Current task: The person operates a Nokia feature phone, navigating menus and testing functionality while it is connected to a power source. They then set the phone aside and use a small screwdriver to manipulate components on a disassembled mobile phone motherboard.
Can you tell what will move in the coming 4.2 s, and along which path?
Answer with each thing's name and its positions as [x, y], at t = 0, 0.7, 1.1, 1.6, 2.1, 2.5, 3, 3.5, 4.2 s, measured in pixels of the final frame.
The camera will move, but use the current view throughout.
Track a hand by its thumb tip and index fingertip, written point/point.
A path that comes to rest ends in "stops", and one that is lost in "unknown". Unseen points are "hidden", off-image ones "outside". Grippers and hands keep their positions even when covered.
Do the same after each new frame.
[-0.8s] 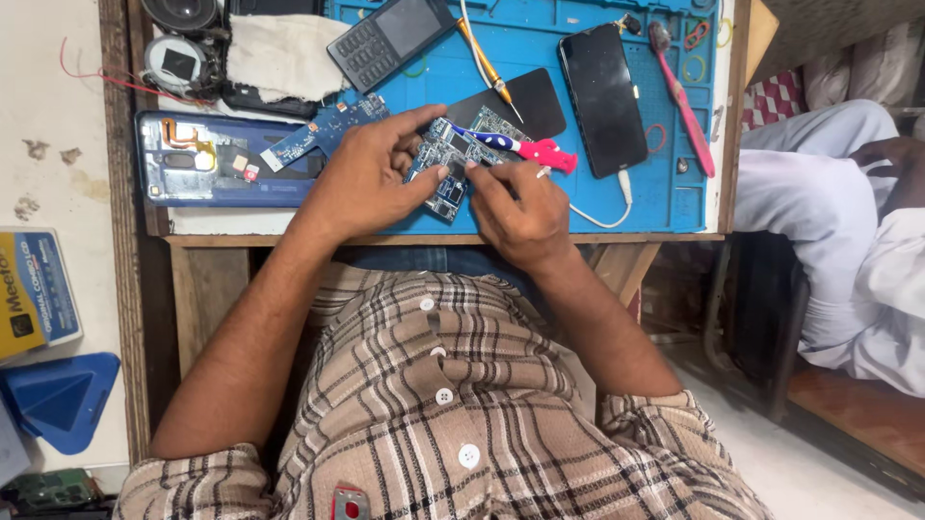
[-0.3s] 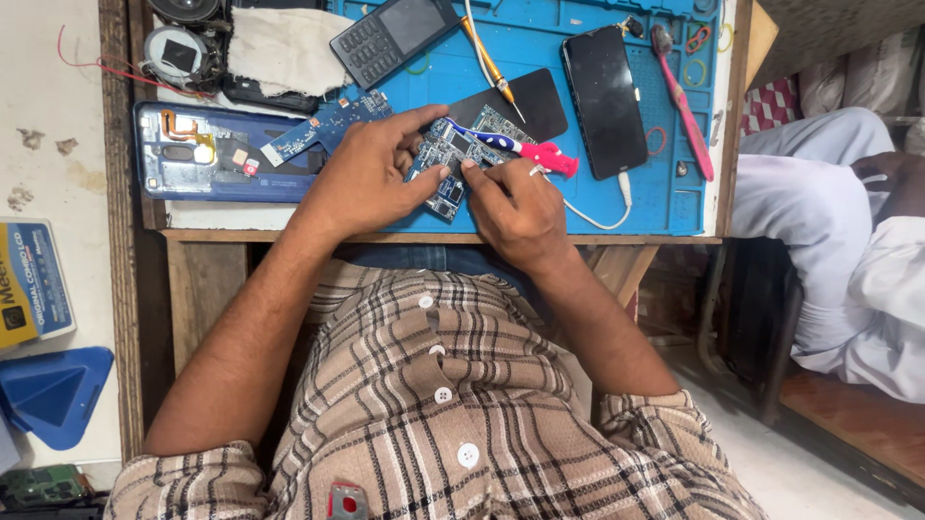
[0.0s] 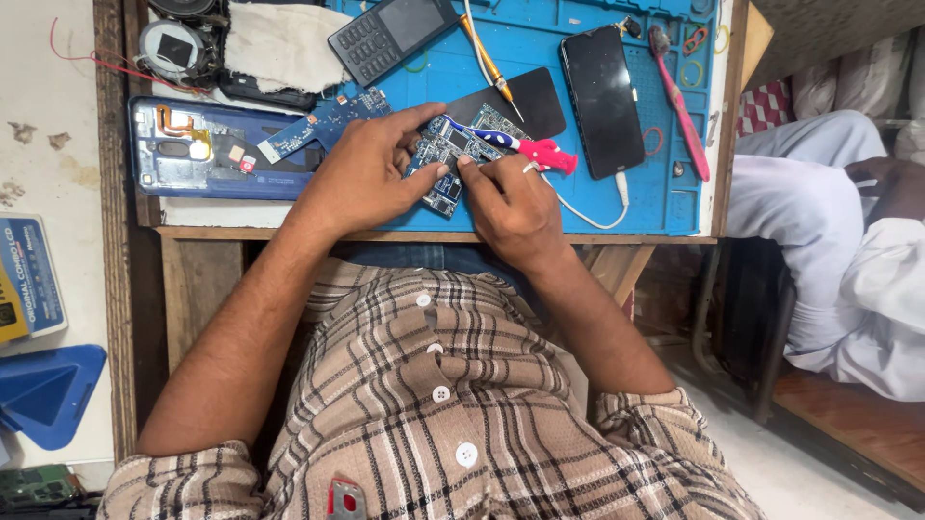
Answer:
blue phone motherboard: [449, 159] [451, 162] [452, 161] [449, 161] [453, 161] [454, 158] [467, 135] [468, 124] [464, 113]
pink and blue dotted tool: [522, 147] [523, 150] [522, 148] [522, 149] [525, 150] [525, 147] [551, 124] [562, 107] [558, 93]
left hand: [441, 172]/[443, 106] [440, 174]/[439, 109] [442, 174]/[442, 107] [440, 174]/[442, 108] [443, 174]/[443, 106] [440, 176]/[441, 107] [449, 151]/[453, 75] [437, 134]/[442, 66] [434, 131]/[434, 63]
right hand: [474, 181]/[462, 160] [473, 188]/[459, 163] [470, 188]/[456, 164] [468, 190]/[456, 167] [472, 186]/[460, 164] [471, 189]/[462, 161] [480, 166]/[476, 140] [497, 157]/[491, 137] [488, 156]/[477, 123]

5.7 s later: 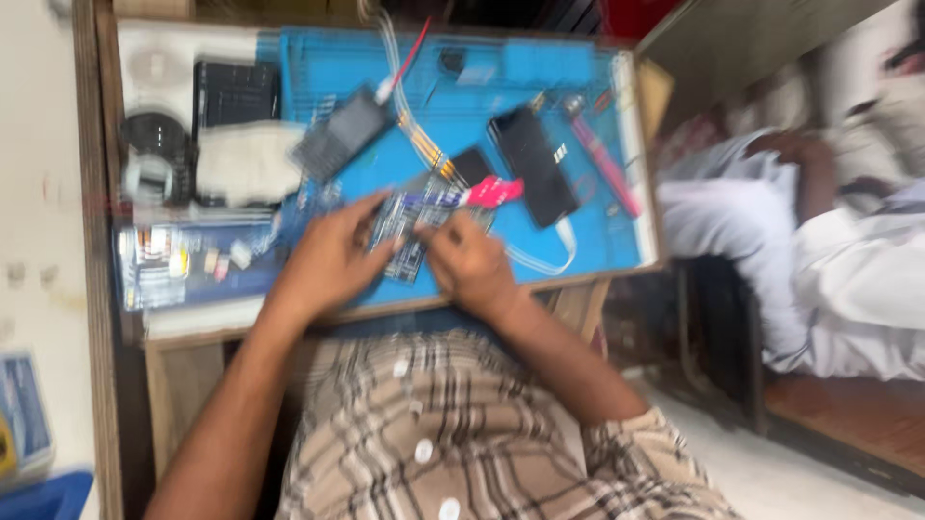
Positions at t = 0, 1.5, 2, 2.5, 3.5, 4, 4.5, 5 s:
blue phone motherboard: [415, 227] [414, 237] stops
pink and blue dotted tool: [468, 196] [470, 205] [470, 213] [467, 215] stops
left hand: [396, 246]/[387, 188] [406, 258]/[394, 197] [412, 270]/[400, 204] stops
right hand: [428, 247]/[416, 226] [430, 255]/[420, 238] [431, 257]/[422, 243] [431, 255]/[422, 242] [430, 258]/[423, 250] stops

